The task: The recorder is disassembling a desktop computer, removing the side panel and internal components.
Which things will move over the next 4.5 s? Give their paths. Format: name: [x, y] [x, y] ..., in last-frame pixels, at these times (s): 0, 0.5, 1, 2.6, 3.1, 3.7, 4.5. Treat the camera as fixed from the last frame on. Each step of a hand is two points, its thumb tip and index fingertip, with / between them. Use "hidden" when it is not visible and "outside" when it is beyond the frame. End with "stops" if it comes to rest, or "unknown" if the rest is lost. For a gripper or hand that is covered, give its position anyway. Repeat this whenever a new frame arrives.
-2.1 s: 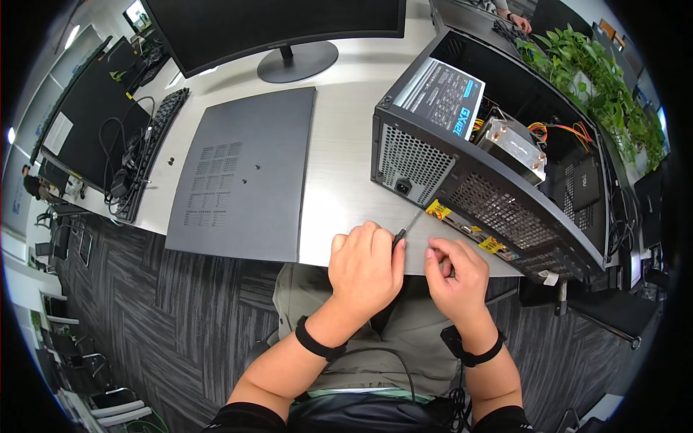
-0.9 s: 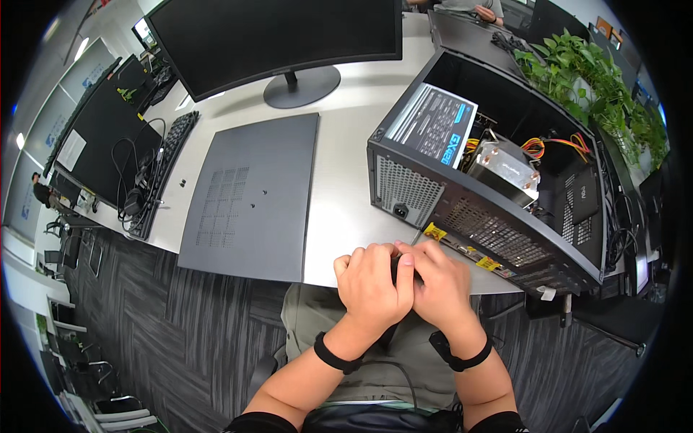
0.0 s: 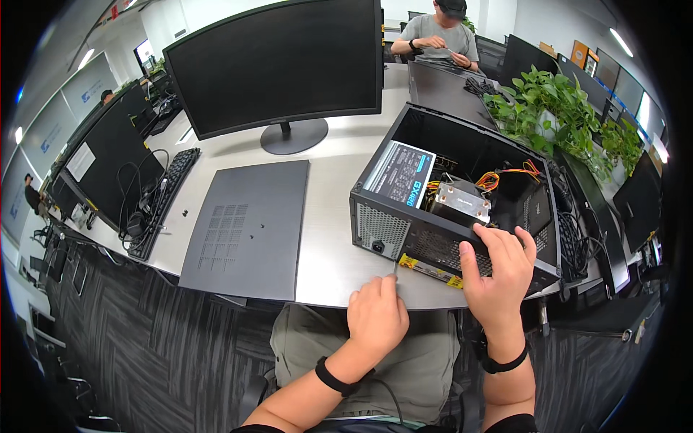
black-handled screwdriver: [393, 281] [403, 291] [402, 292] [405, 305] stops
left hand: [394, 295]/[394, 280] [409, 308]/[405, 294] [427, 303]/[405, 290] [409, 331]/[393, 342] [400, 332]/[393, 344] [404, 328]/[405, 326] [400, 321]/[413, 326]
right hand: [468, 247]/[481, 227] [473, 313]/[478, 306] [408, 339]/[392, 340] [454, 252]/[463, 224] stops

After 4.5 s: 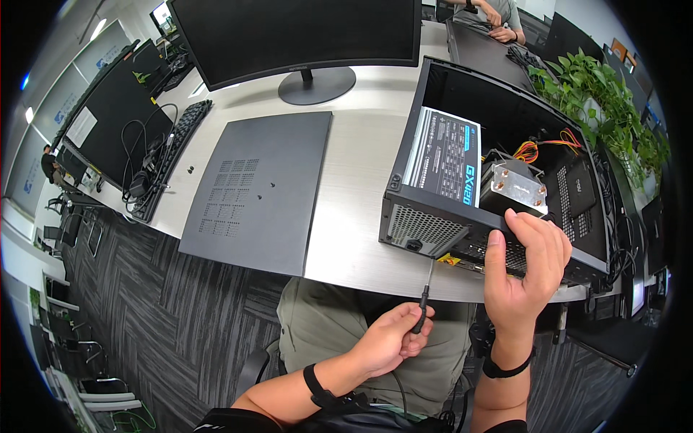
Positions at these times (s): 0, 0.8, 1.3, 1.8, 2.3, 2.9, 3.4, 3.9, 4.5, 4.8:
black-handled screwdriver: [426, 292] [437, 324] [421, 316] [419, 299] [422, 294] [423, 293] [424, 293] [420, 291] [425, 294] [426, 294]
left hand: [419, 309]/[433, 315] [428, 313]/[435, 328] [416, 334]/[420, 321] [414, 315]/[419, 316] [418, 311]/[423, 310] [416, 310]/[425, 308] [417, 307]/[424, 309] [413, 313]/[420, 312] [422, 320]/[422, 326] [420, 315]/[423, 323]

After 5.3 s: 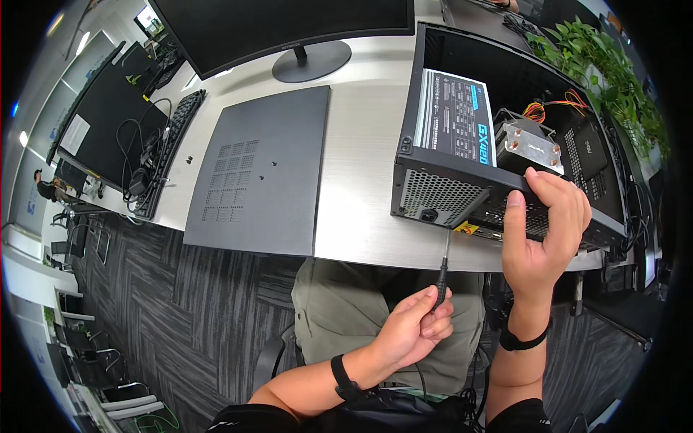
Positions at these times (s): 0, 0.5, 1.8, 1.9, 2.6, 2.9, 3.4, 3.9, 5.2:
black-handled screwdriver: [444, 265] [442, 266] [440, 263] [440, 263] [440, 263] [441, 264] [441, 264] [438, 265] [446, 231]
left hand: [430, 287]/[450, 293] [429, 279]/[442, 291] [431, 280]/[438, 286] [433, 280]/[438, 286] [432, 279]/[439, 286] [431, 278]/[440, 289] [430, 279]/[442, 287] [427, 279]/[438, 288] [449, 241]/[443, 237]

